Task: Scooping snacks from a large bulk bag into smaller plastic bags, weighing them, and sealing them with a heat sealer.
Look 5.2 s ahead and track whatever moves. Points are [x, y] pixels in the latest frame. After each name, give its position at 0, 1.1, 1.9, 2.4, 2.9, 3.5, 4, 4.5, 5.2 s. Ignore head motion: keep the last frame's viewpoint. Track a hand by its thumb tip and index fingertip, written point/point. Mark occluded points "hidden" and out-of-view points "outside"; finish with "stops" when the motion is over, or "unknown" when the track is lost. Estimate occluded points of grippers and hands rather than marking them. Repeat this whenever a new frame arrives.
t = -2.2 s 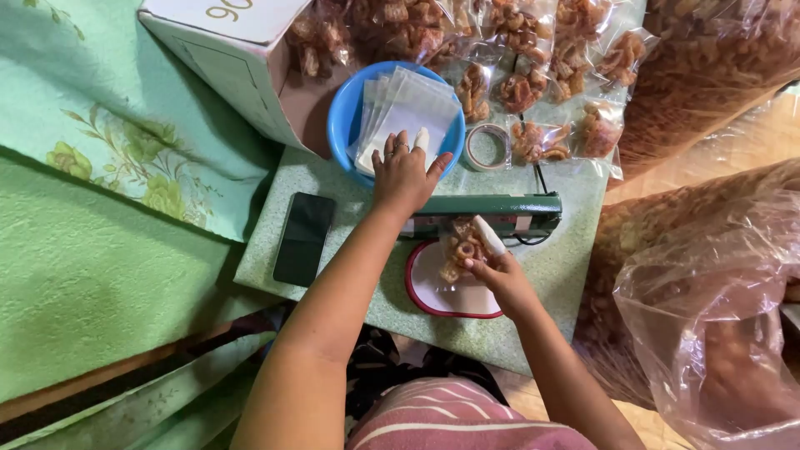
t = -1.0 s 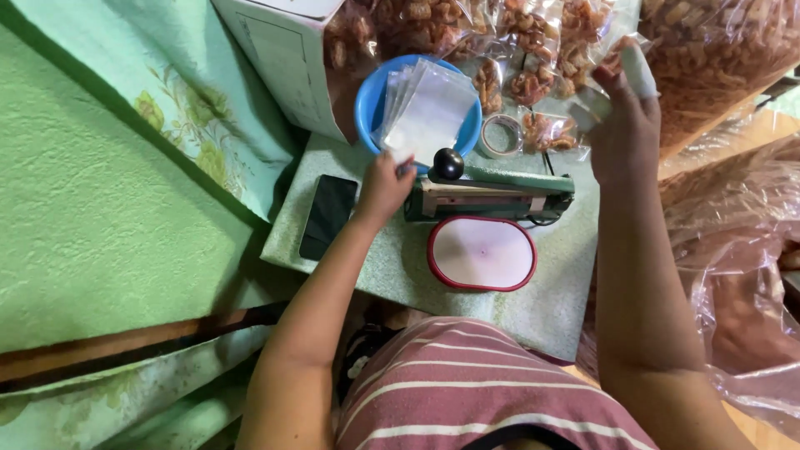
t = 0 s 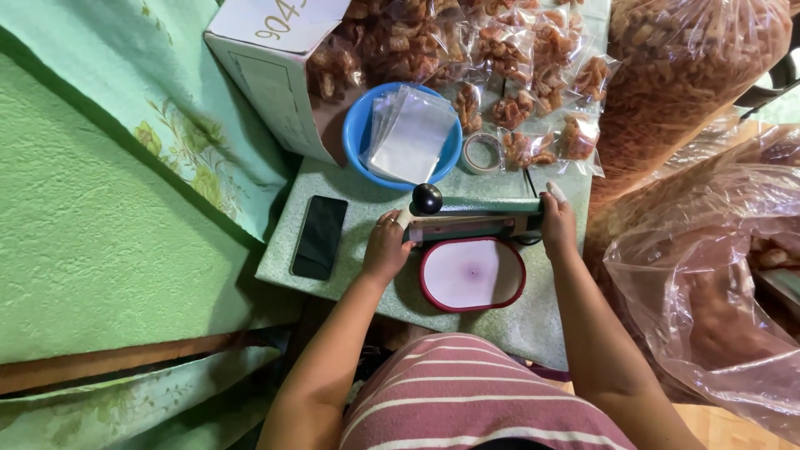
small clear snack bag: [415, 135] [417, 136] [417, 136] [518, 204] [574, 285] [550, 252] [500, 289] [491, 298] [551, 382]
metal scoop: [781, 288] [781, 288] [781, 288] [799, 293] outside [761, 286] [765, 271] [762, 277] [763, 287]
left hand: [414, 245]/[405, 220] [405, 171]/[400, 172] [395, 106]/[403, 93] [539, 185]/[534, 164] [557, 267]/[563, 254] [537, 251]/[523, 241] [501, 268]/[494, 271] [494, 287]/[496, 276] [538, 372]/[543, 376]
right hand: [542, 195]/[545, 185] [546, 255]/[566, 230] [644, 266]/[658, 239] outside outside outside [799, 262]/[790, 255] outside/[791, 275] outside/[785, 295]

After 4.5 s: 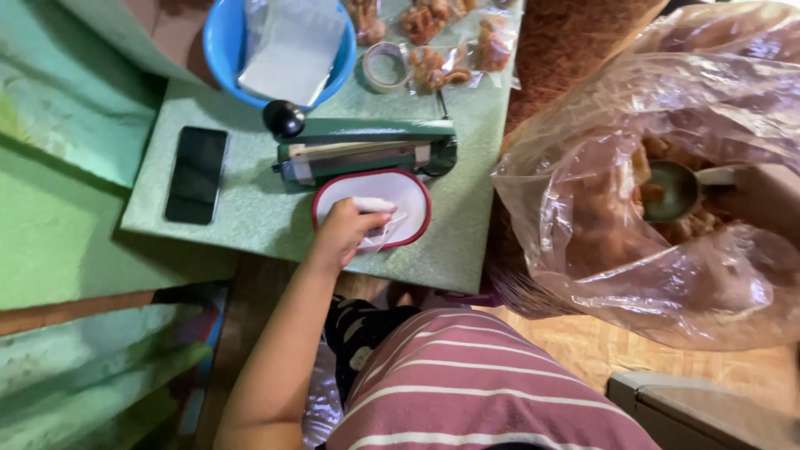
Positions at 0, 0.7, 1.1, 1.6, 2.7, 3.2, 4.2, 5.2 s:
small clear snack bag: [382, 230] [426, 311] [428, 315] [422, 282] [614, 157] [710, 222] outside [580, 140]
metal scoop: [669, 191] [666, 201] [673, 202] [730, 176] [782, 216] [796, 204] [736, 217] [688, 208]
left hand: [391, 219]/[395, 207] [429, 303]/[436, 307] [429, 313]/[441, 303] [425, 261]/[441, 240] [736, 192]/[731, 194] [731, 189]/[740, 196] outside [579, 179]/[551, 157]
right hand: [709, 206]/[694, 187] [695, 222]/[684, 207] [703, 233]/[679, 208] [771, 232]/[775, 213] outside outside outside [685, 191]/[693, 189]

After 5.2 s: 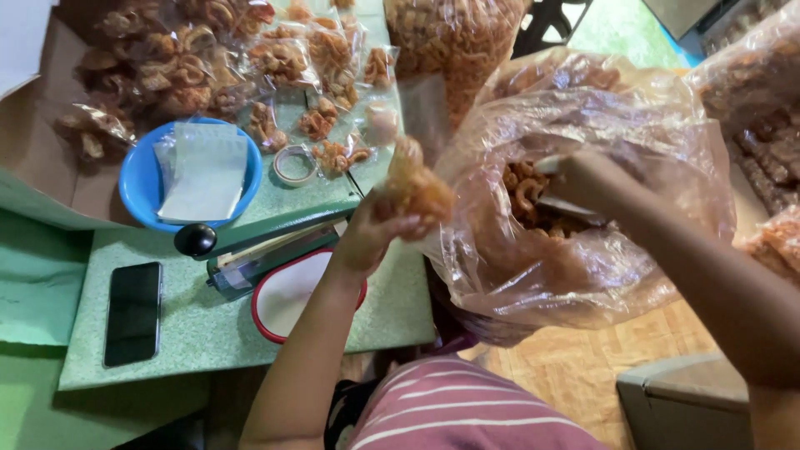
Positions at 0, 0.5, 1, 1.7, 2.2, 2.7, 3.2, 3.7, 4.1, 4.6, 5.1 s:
small clear snack bag: [416, 185] [376, 253] [341, 257] [318, 265] [300, 273] [277, 283] [284, 269] [278, 273] [260, 275] [258, 280] [214, 292]
long fried snack piece: hidden [522, 174] [529, 160] [325, 229] hidden hidden hidden hidden hidden hidden hidden
left hand: [428, 214]/[401, 204] [391, 295]/[385, 257] [340, 294]/[343, 236] [313, 295]/[316, 241] [300, 302]/[297, 266] [300, 312]/[280, 251] [307, 308]/[295, 281] [294, 304]/[263, 246] [275, 267]/[262, 250] [258, 272]/[253, 266] [167, 306]/[147, 296]
right hand: [543, 194]/[550, 190] [536, 194]/[536, 186] [564, 152]/[590, 136] [340, 219]/[352, 208] [298, 266]/[289, 250] [296, 272]/[293, 253] [280, 318]/[293, 240] [297, 297]/[306, 243] [276, 272]/[276, 246] [283, 272]/[275, 245] [192, 266]/[198, 259]

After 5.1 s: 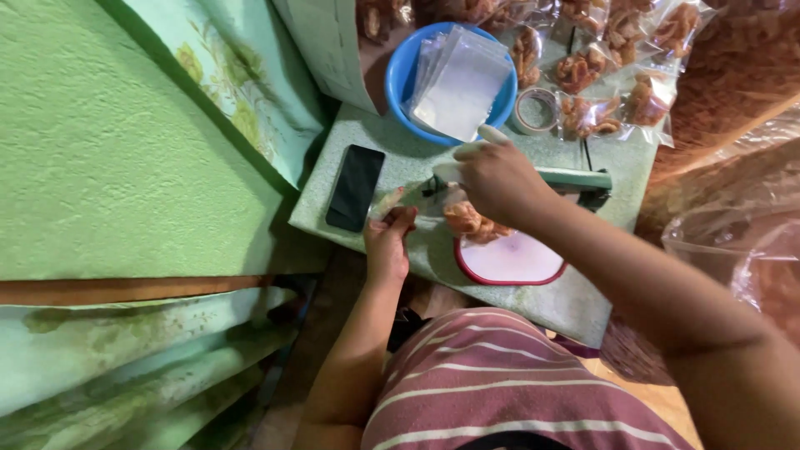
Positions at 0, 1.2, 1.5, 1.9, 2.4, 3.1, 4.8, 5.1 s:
green heat sealer: [550, 188] [550, 188] [529, 172] [525, 166] [538, 170] [538, 193] stops
small clear snack bag: [469, 217] [512, 234] [512, 231] [516, 218] [513, 222] [510, 235] [587, 44] [587, 44]
small clear snack bag: [464, 85] [464, 85] [464, 85] [464, 85] [464, 85] [464, 85] [499, 90] [567, 150]
left hand: [416, 208]/[403, 192] [479, 177]/[489, 166] [495, 160]/[479, 160] [502, 129]/[474, 144] [504, 127]/[475, 148] [519, 130]/[489, 147] [526, 66]/[538, 50] [598, 124]/[624, 111]
right hand: [463, 187]/[469, 182] [517, 165]/[523, 167] [520, 163]/[527, 167] [567, 143]/[570, 142] [515, 236]/[516, 233] [515, 241]/[520, 226] unknown

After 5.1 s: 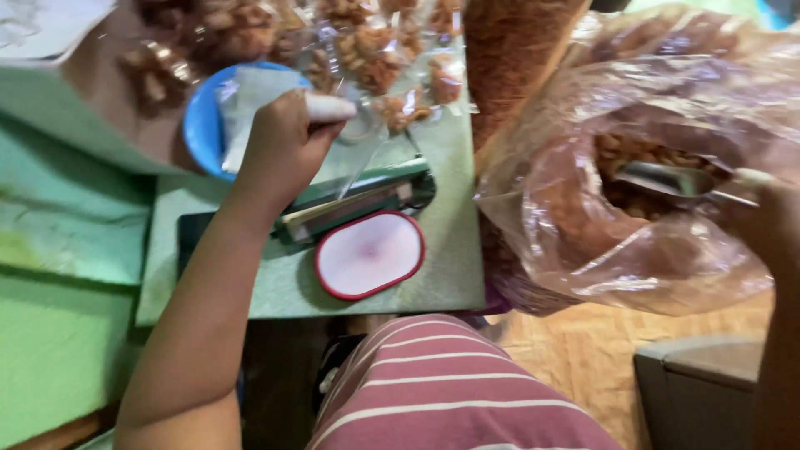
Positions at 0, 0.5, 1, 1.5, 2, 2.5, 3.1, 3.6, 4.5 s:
small clear snack bag: [344, 156] [388, 228] [403, 235] [458, 235] [461, 232] [571, 179] [653, 189] [654, 200] [689, 142]
metal scoop: [662, 181] [666, 169] [613, 171] [617, 181] [609, 188] [653, 165] [743, 180] [713, 188] [667, 194]
left hand: [340, 129]/[353, 111] [403, 188]/[405, 169] [417, 220]/[415, 214] [426, 221]/[440, 208] [455, 229]/[471, 206] [588, 172]/[607, 135] [672, 175]/[674, 168] [663, 180]/[671, 181] [703, 138]/[716, 137]
right hand: [706, 209]/[716, 190] [755, 180]/[752, 183] [678, 165]/[676, 168] [678, 165]/[668, 161] [660, 189]/[654, 179] [703, 190]/[710, 175] outside [795, 229]/outside [738, 226]/[739, 227]

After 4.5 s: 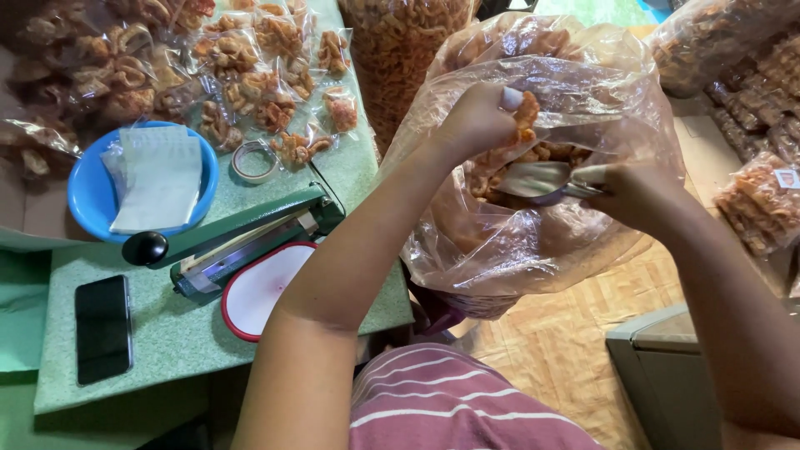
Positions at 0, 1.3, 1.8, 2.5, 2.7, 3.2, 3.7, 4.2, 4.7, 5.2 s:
small clear snack bag: [515, 131] [307, 240] [221, 261] [231, 282] [224, 286] [218, 287] [189, 295] [199, 292] [286, 273] [275, 270]
metal scoop: [538, 181] [489, 172] [489, 172] [489, 172] [489, 172] [489, 172] hidden hidden hidden hidden
left hand: [521, 125]/[531, 123] [305, 281]/[315, 206] [250, 302]/[223, 239] [239, 296]/[208, 250] [219, 276]/[197, 253] [206, 276]/[199, 266] [153, 300]/[132, 286] [130, 304]/[109, 290] [232, 243]/[236, 236] [216, 242]/[224, 222]
right hand: [588, 199]/[591, 200] [279, 174]/[283, 166] [236, 256]/[238, 215] [252, 278]/[251, 245] [237, 275]/[237, 241] [229, 270]/[223, 245] [191, 274]/[178, 258] [148, 251]/[147, 245] [246, 219]/[255, 213] [259, 211]/[266, 211]

